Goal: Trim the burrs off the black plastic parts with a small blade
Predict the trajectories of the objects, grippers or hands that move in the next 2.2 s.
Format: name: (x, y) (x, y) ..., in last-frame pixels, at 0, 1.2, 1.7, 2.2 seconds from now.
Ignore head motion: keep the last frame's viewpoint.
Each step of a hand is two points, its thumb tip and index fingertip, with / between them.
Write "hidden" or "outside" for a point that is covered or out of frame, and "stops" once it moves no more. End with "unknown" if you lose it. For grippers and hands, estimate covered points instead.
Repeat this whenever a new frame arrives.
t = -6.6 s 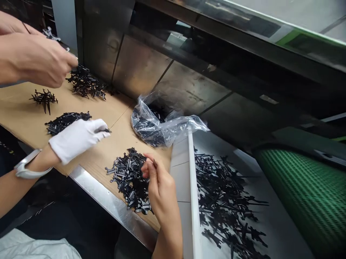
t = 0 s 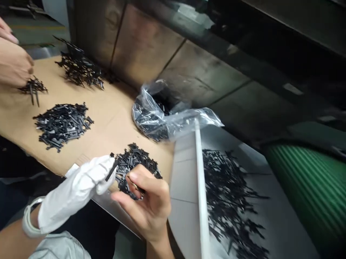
small metal blade: (136, 189) (144, 180) (149, 172) (140, 166)
black plastic part: (112, 168) (130, 164) hidden hidden
right hand: (120, 191)/(128, 178) (125, 176)/(137, 173) (135, 166)/(140, 164) (135, 164)/(137, 166)

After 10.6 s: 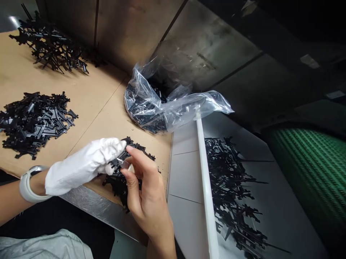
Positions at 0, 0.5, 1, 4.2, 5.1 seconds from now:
small metal blade: (125, 164) (123, 162) (126, 160) (127, 162) (131, 159)
right hand: (125, 169)/(122, 146) (126, 164)/(118, 147) (127, 163)/(123, 144) (131, 163)/(119, 141) (135, 162)/(127, 141)

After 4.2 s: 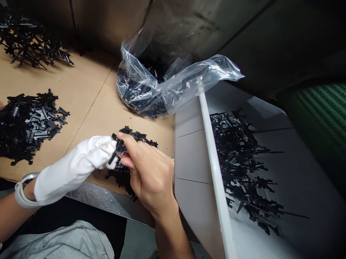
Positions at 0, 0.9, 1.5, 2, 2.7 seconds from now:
right hand: (124, 155)/(112, 134) (128, 153)/(119, 132) (124, 152)/(111, 144) (127, 150)/(112, 144) (122, 153)/(112, 146)

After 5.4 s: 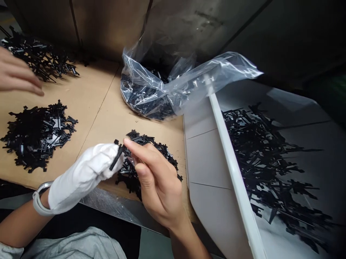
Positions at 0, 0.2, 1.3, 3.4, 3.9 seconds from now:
black plastic part: hidden (116, 154) (138, 159) (119, 157) (114, 165)
right hand: (134, 164)/(116, 141) (130, 161)/(124, 140) unknown

